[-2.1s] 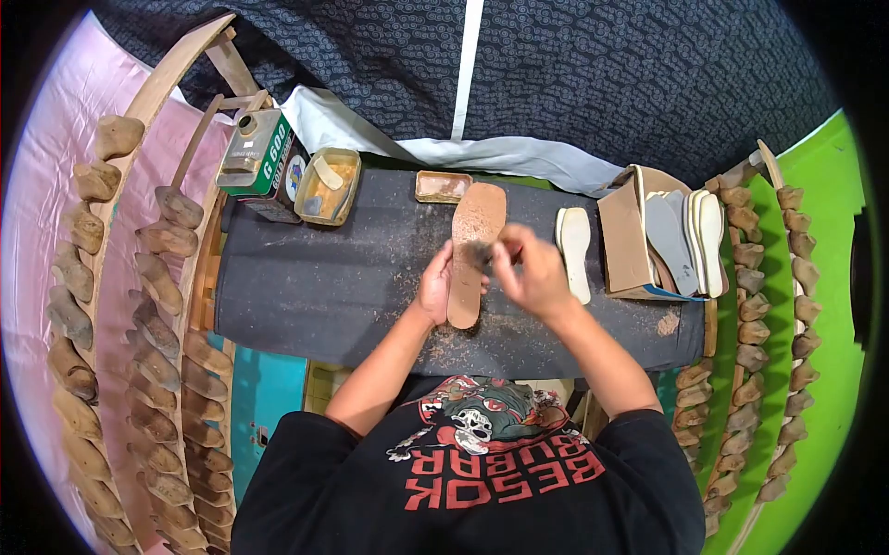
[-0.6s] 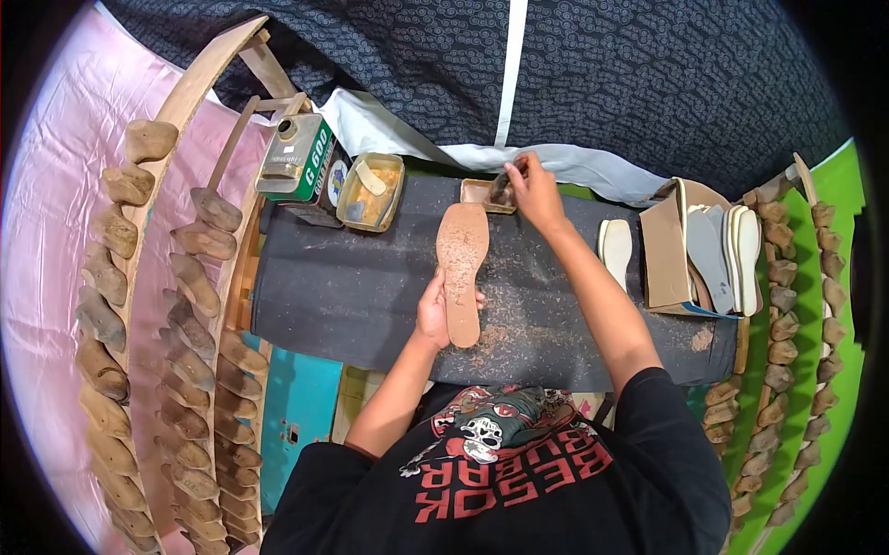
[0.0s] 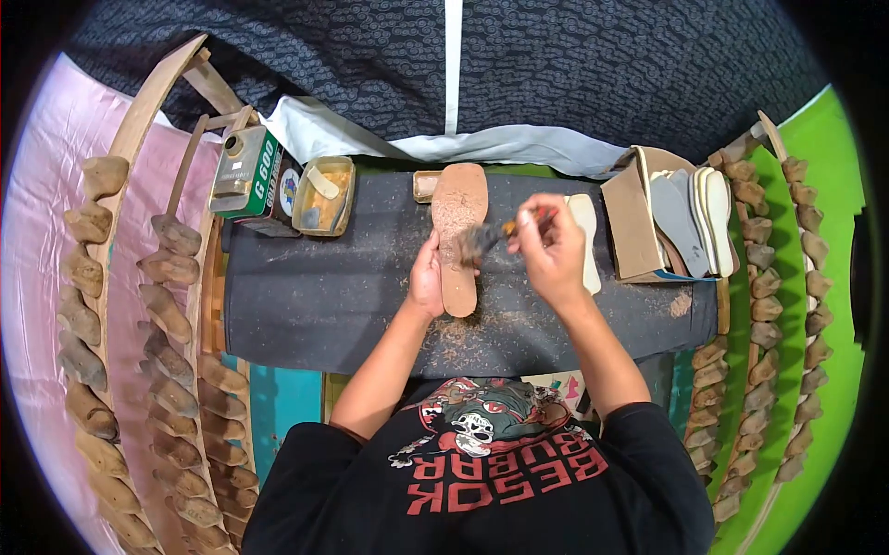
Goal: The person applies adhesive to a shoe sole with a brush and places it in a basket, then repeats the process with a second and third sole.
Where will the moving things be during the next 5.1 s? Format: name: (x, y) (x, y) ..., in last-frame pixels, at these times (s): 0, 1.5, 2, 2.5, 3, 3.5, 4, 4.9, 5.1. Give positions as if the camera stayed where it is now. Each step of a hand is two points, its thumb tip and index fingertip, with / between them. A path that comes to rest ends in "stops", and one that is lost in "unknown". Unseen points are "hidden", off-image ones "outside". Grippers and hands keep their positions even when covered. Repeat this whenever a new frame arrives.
shoe sole, tan on one side and cream on the other: (458, 237) (476, 240) (475, 233) (473, 229) (476, 227) (445, 245) (399, 261) (463, 201) (475, 198)
glue brush with orange-brown handle: (497, 233) (512, 265) (506, 279) (512, 274) (517, 271) (497, 246) (440, 171) (503, 256) (522, 258)
left hand: (435, 232)/(467, 231) (447, 229)/(479, 224) (448, 225)/(483, 225) (445, 219)/(479, 215) (450, 216)/(481, 215) (422, 237)/(453, 235) (377, 260)/(407, 253) (434, 193)/(470, 196) (446, 189)/(484, 193)
right hand: (521, 215)/(523, 210) (515, 265)/(525, 254) (508, 281)/(517, 272) (519, 273)/(531, 265) (519, 271)/(530, 260) (498, 243)/(505, 233) (436, 162)/(448, 158) (520, 250)/(527, 236) (540, 251)/(548, 240)

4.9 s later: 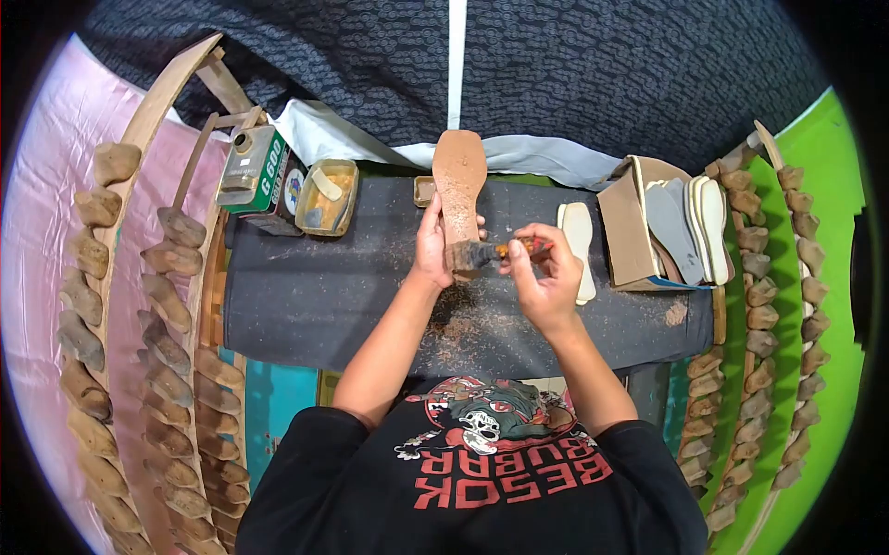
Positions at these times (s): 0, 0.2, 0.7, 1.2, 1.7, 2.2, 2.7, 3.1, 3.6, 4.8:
shoe sole, tan on one side and cream on the other: (460, 203) (471, 200) (469, 197) (479, 204) (483, 204) (495, 208) (494, 205) (485, 206) (473, 197) (487, 207)
glue brush with orange-brown handle: (496, 253) (514, 255) (523, 254) (533, 238) (529, 236) (533, 225) (519, 231) (506, 228) (510, 261) (530, 221)
left hand: (432, 195)/(467, 198) (444, 191)/(480, 195) (439, 189)/(477, 193) (449, 192)/(482, 194) (452, 191)/(487, 190) (468, 193)/(505, 192) (469, 195)/(505, 195) (460, 200)/(496, 197) (446, 191)/(481, 191) (455, 201)/(491, 195)
right hand: (512, 247)/(519, 234) (531, 248)/(540, 238) (541, 245)/(551, 236) (547, 231)/(558, 223) (535, 234)/(547, 221) (539, 225)/(552, 211) (524, 230)/(535, 215) (518, 223)/(528, 214) (526, 255)/(537, 247) (543, 212)/(553, 205)

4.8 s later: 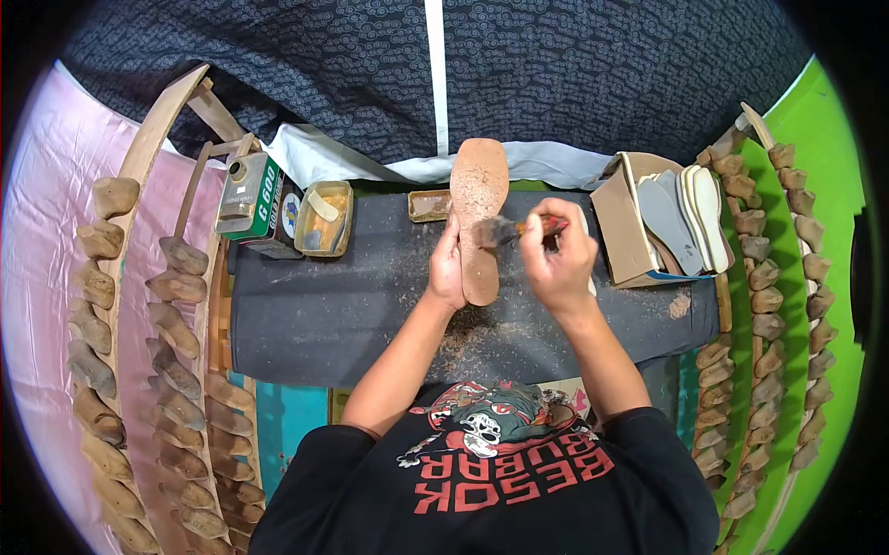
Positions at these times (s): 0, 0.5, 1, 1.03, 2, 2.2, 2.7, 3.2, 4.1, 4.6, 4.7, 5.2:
shoe sole, tan on one side and cream on the other: (478, 218) (482, 223) (483, 229) (480, 229) (459, 261) (422, 284) (382, 305) (465, 301) (494, 291) (428, 353) (407, 375) (352, 464)
glue brush with orange-brown handle: (515, 229) (524, 219) (516, 218) (508, 235) (494, 195) (484, 179) (467, 197) stops
left hand: (446, 215)/(480, 206) (455, 221)/(490, 217) (456, 225)/(482, 212) (455, 224)/(480, 211) (434, 261)/(457, 250) (400, 283)/(421, 269) (356, 309)/(376, 292) (442, 287)/(472, 282) (424, 318)/(438, 308) (376, 393)/(388, 374) (359, 411)/(370, 394) (323, 491)/(325, 482)
right hand: (529, 219)/(539, 211) (542, 214)/(551, 205) (528, 219)/(538, 209) (522, 224)/(533, 215) (499, 193)/(504, 182) (492, 171)/(495, 172) (471, 184)/(477, 185) (537, 214)/(484, 233) (553, 235)/(526, 249) (476, 283)/(453, 296) (456, 309)/(434, 318) (363, 422)/(368, 424)

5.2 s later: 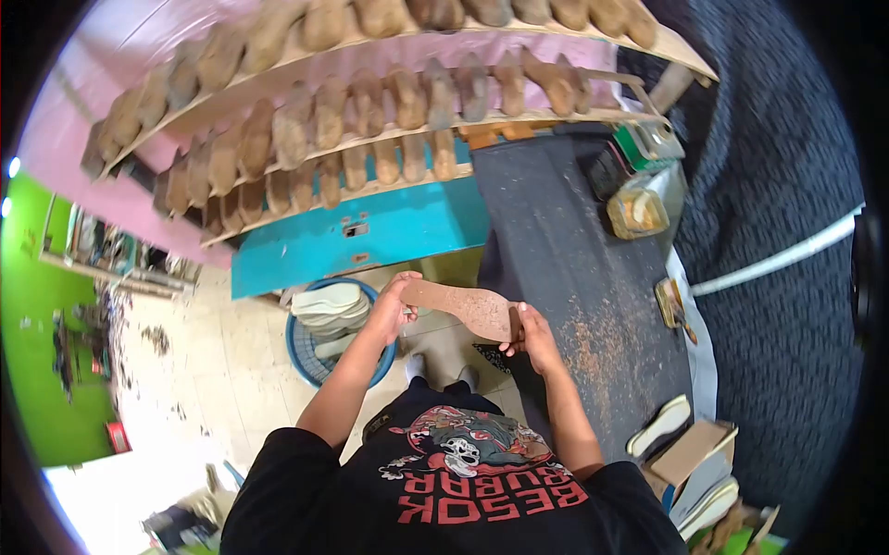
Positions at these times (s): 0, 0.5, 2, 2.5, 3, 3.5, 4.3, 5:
shoe sole, tan on one side and cream on the other: (461, 304) (405, 359) (333, 363) (341, 358) (349, 349) (349, 347) stops
left hand: (409, 278)/(419, 278) (356, 379)/(361, 368) (286, 362)/(294, 364) (310, 348)/(308, 347) (329, 346)/(316, 337) (330, 362)/(318, 341) (335, 362)/(325, 349) (298, 392)/(302, 389)
right hand: (524, 304)/(508, 308) (443, 328)/(441, 340) (349, 355)/(350, 352) (355, 358)/(348, 350) (368, 347)/(358, 338) (365, 357)/(362, 341) (367, 366)/(365, 350) (400, 401)/(410, 392)

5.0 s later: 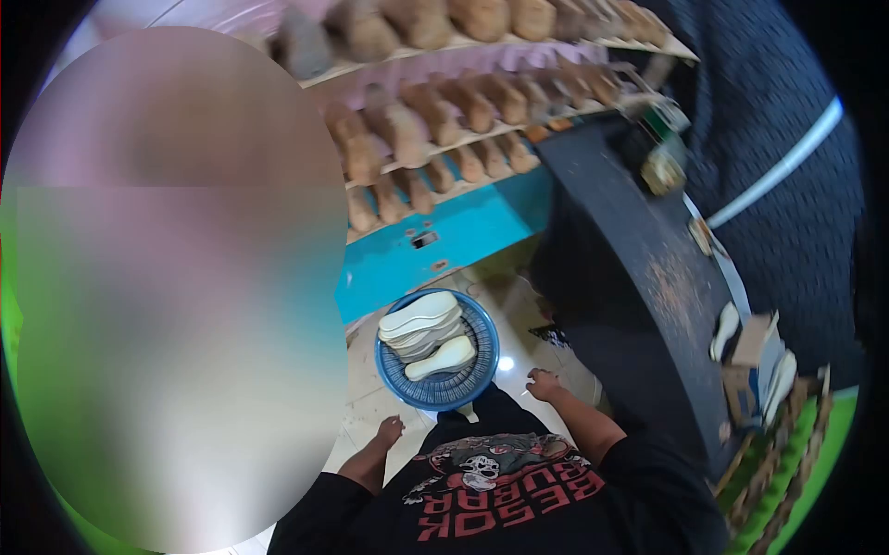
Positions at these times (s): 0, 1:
left hand: (405, 423)/(403, 419) (559, 355)/(556, 363)
right hand: (526, 387)/(528, 376) (613, 399)/(611, 395)

